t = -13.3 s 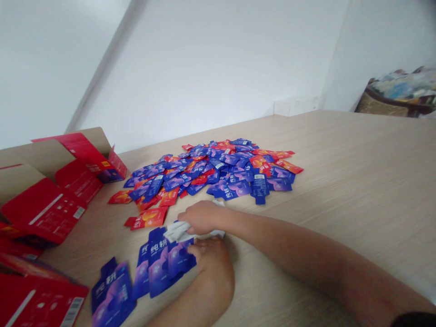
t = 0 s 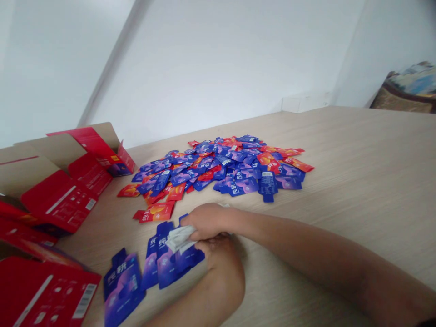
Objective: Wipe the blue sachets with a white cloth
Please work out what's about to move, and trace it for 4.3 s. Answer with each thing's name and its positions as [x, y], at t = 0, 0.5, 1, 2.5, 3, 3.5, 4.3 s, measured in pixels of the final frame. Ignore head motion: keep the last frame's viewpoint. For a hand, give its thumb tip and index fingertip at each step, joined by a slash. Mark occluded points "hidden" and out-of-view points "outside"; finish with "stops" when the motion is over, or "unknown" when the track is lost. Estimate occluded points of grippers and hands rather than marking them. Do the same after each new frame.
white cloth: [181, 239] [178, 241] [187, 226] [181, 224] [183, 221] [181, 223] [183, 227]
right hand: [191, 240]/[188, 232] [188, 240]/[183, 231] [195, 227]/[190, 219] [190, 226]/[186, 217] [191, 223]/[186, 214] [190, 226]/[187, 217] [191, 230]/[188, 220]

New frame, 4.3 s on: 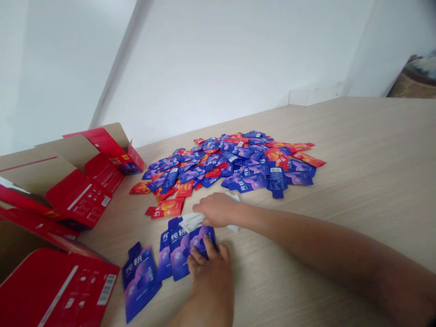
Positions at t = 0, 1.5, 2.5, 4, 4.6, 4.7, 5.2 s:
white cloth: [193, 222] [188, 224] [184, 244] [186, 239] [185, 242] [186, 239] [184, 231]
right hand: [201, 224]/[197, 215] [198, 226]/[193, 216] [195, 242]/[191, 232] [196, 241]/[192, 231] [196, 242]/[191, 231] [197, 241]/[192, 231] [195, 232]/[190, 221]

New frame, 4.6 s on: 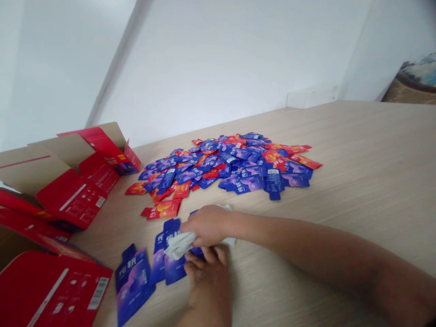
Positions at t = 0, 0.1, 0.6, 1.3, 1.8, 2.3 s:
white cloth: [181, 244] [182, 241] [180, 232] [183, 232] [187, 223] [185, 229]
right hand: [193, 244]/[187, 233] [194, 243]/[189, 233] [192, 233]/[187, 223] [193, 233]/[189, 221] [196, 227]/[192, 216] [195, 231]/[189, 220]

